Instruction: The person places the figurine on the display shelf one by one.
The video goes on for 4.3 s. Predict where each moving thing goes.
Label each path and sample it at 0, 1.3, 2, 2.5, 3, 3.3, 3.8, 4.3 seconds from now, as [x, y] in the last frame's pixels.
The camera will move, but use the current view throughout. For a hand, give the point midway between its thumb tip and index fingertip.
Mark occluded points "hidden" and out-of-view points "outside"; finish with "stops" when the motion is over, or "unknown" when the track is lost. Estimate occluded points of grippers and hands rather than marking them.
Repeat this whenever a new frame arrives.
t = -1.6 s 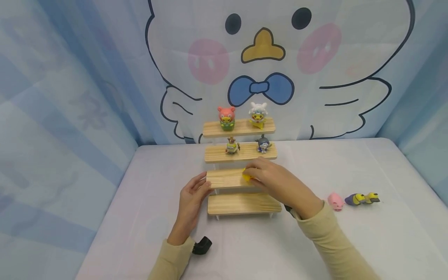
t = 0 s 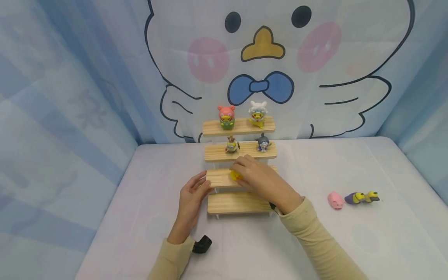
right hand: [236, 176] [256, 177] [271, 184] [280, 185] [294, 188] [302, 190] [313, 194] [321, 198]

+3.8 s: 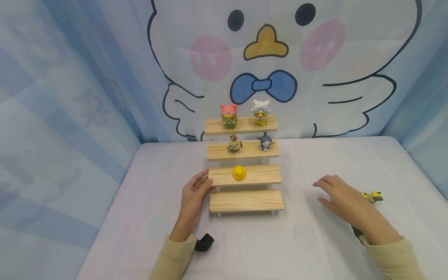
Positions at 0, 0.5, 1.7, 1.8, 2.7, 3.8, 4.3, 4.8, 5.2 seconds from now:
pink pig figurine: [338, 200] [338, 200] [337, 202] [337, 202] [337, 202] [337, 200] [335, 200] [333, 199] [330, 195]
right hand: [316, 193] [324, 197] [331, 202] [331, 202] [333, 204] [333, 202] [332, 202] [328, 201] [325, 197]

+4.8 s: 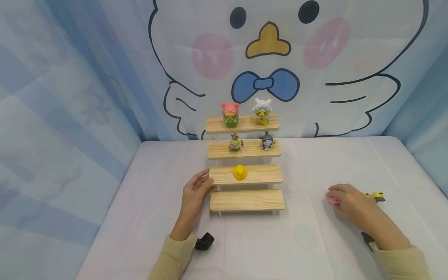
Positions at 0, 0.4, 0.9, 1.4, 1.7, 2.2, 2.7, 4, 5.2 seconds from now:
pink pig figurine: [335, 200] [332, 196] [324, 189] [314, 184] [307, 181] [296, 177] [286, 176] [268, 173] [269, 171]
right hand: [329, 202] [326, 197] [319, 192] [309, 186] [303, 183] [293, 181] [283, 178] [265, 173] [278, 177]

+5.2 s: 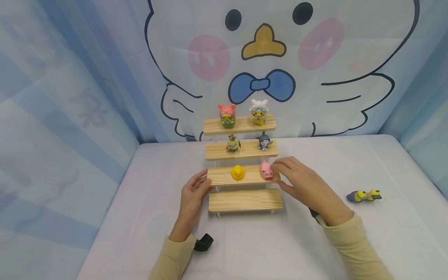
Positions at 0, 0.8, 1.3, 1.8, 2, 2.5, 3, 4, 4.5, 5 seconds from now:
purple and yellow figurine: [356, 196] [356, 196] [356, 196] [356, 196] [356, 196] [356, 196] [356, 196] [355, 198] [350, 196] [340, 192]
right hand: [276, 176] [289, 182] [305, 186] [321, 189] [327, 190] [343, 193] [350, 196] [353, 198] [348, 197] [337, 192]

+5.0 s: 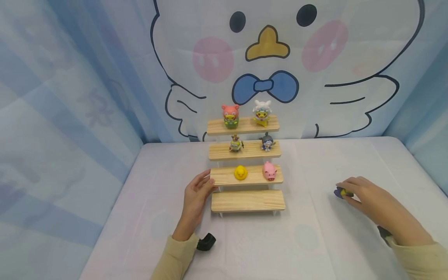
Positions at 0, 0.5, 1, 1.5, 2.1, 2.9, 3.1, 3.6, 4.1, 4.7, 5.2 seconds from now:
purple and yellow figurine: [343, 193] [330, 190] [318, 188] [305, 187] [286, 190] [262, 192] [258, 194] [247, 197] [239, 198] stops
right hand: [340, 194] [329, 191] [316, 190] [303, 190] [284, 192] [262, 194] [257, 195] [246, 196] [237, 198] stops

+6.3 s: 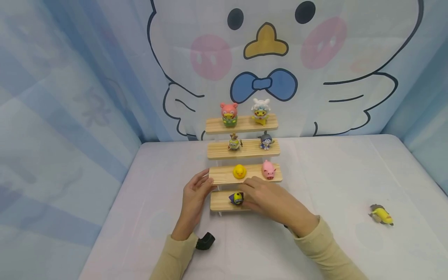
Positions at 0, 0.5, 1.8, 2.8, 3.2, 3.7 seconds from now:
right hand: [242, 197] [254, 196] [298, 195] [335, 201] [348, 203] [359, 207]

